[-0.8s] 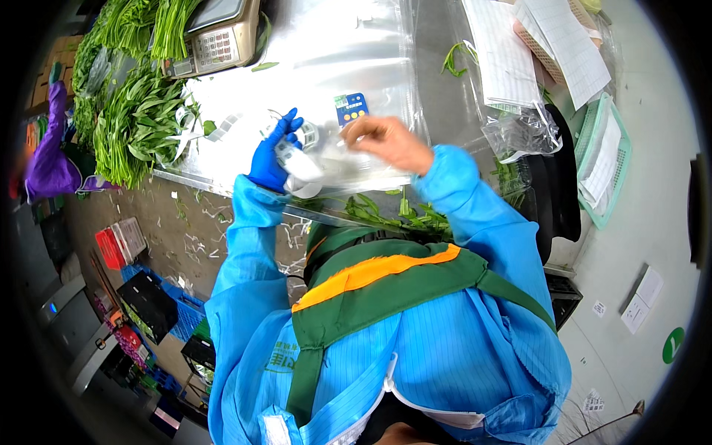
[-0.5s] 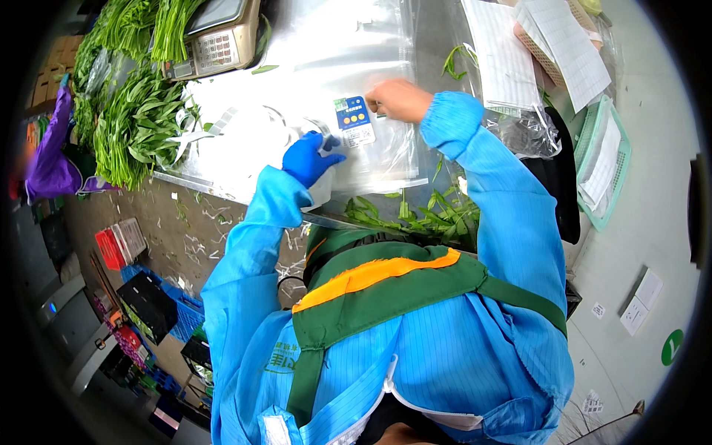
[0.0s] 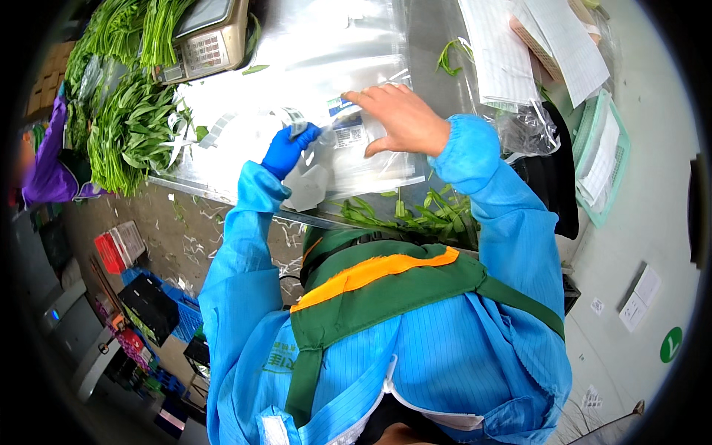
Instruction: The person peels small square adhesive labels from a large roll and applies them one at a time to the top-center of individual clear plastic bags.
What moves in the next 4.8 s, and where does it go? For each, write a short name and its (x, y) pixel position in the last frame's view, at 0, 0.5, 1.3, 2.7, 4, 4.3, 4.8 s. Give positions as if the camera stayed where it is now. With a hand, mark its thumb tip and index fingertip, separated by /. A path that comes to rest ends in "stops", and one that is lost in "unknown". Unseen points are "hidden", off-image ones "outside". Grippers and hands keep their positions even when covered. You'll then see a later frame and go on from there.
long white strip of adhesive labels: (294, 122) (277, 153) (220, 124) (297, 152) (268, 124) (242, 129) (299, 146)
clear plastic bag with blue label: (354, 113) (327, 29) (335, 24) hidden hidden hidden hidden
clear plastic bag with blue label: hidden hidden hidden (348, 121) (348, 118) (334, 45) (329, 27)
left hand: (314, 133)/(316, 132) (253, 121)/(283, 108) (251, 124)/(251, 112) (281, 126)/(308, 119) (291, 123)/(298, 124) (225, 103)/(247, 92) (288, 120)/(319, 111)
right hand: (364, 124)/(360, 104) (366, 21)/(373, 2) (375, 111)/(366, 100) (306, 161)/(299, 145) (356, 149)/(350, 140) (332, 47)/(335, 26) (316, 155)/(304, 144)

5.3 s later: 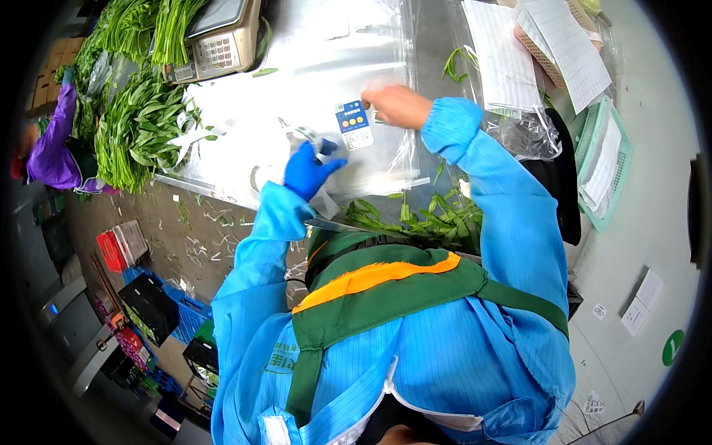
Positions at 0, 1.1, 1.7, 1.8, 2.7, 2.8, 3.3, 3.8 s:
long white strip of adhesive labels: (305, 136) (231, 132) (205, 221) (188, 259) (192, 335) (183, 347) (181, 371) (186, 390)
clear plastic bag with blue label: (359, 126) (337, 43) (344, 44) (344, 44) (344, 44) (344, 44) hidden hidden
left hand: (339, 162)/(329, 149) (205, 110)/(229, 93) (181, 265)/(216, 260) (172, 320)/(195, 305) (221, 437)/(220, 438) (210, 437)/(209, 434) (197, 411)/(199, 408) (210, 437)/(210, 435)
right hand: (380, 112)/(370, 103) (342, 65)/(342, 43) (234, 176)/(198, 151) (230, 166)/(201, 140) (178, 171)/(170, 168) (160, 199)/(155, 195) (138, 315)/(141, 313) (152, 364)/(155, 362)

